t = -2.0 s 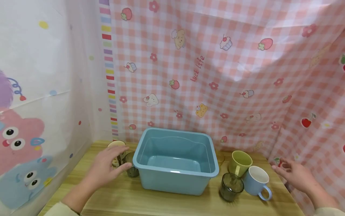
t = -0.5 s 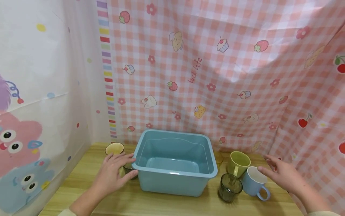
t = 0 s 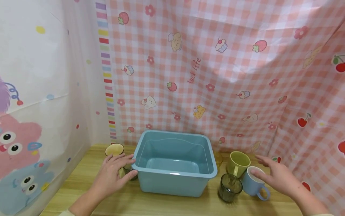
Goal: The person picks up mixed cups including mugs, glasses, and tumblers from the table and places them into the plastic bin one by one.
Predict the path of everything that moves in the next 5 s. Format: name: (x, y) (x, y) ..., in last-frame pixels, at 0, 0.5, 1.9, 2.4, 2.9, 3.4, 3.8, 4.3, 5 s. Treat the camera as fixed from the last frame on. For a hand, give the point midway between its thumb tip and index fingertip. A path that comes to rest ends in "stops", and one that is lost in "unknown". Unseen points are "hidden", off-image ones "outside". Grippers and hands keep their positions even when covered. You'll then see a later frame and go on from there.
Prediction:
smoky gray glass tumbler: (230, 188) (230, 188) (230, 188) (230, 188) (230, 188) (229, 187) (228, 186) (230, 184) (232, 177)
right hand: (248, 160) (241, 164) (228, 177) (225, 179) (224, 180) (223, 179) (222, 177) (224, 174) (227, 166)

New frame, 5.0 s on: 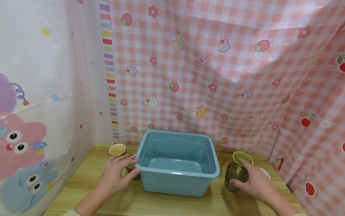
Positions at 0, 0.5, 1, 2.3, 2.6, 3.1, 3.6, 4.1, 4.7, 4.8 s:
smoky gray glass tumbler: (235, 177) (237, 171) (240, 164) (234, 148) (231, 146) (224, 145) (215, 145) (208, 145) (201, 146) (199, 147)
right hand: (230, 166) (231, 161) (234, 154) (229, 138) (226, 137) (219, 136) (210, 135) (204, 135) (197, 137) (195, 138)

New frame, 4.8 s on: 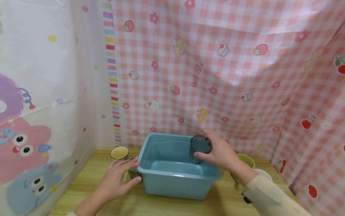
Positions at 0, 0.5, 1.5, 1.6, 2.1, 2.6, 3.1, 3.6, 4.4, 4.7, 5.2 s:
smoky gray glass tumbler: (200, 149) (193, 150) (179, 155) (178, 156) (174, 157) (170, 160) (167, 161) (165, 162) (160, 165) (158, 166) (156, 167)
right hand: (196, 140) (189, 141) (176, 146) (175, 146) (170, 148) (167, 152) (164, 153) (162, 154) (158, 158) (157, 160) (157, 161)

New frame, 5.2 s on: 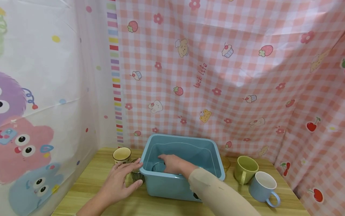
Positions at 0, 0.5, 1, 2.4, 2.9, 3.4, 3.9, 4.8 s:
right hand: (159, 162) (159, 163) (160, 163) (159, 163) (158, 162) (158, 158) (158, 154) (160, 151)

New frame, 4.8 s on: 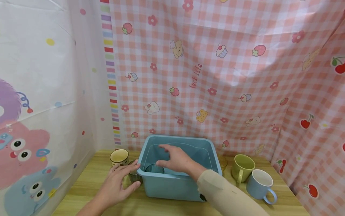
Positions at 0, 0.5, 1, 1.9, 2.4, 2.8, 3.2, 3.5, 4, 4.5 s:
right hand: (157, 151) (160, 147) (166, 142) (178, 140) (183, 141) (187, 141) (190, 142) (193, 143) (199, 145) (204, 147)

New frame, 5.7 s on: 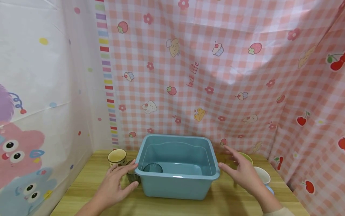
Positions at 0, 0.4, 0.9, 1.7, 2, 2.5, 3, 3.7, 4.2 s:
right hand: (218, 152) (222, 154) (227, 158) (227, 164) (226, 165) (222, 164) (219, 159) (219, 156) (217, 155)

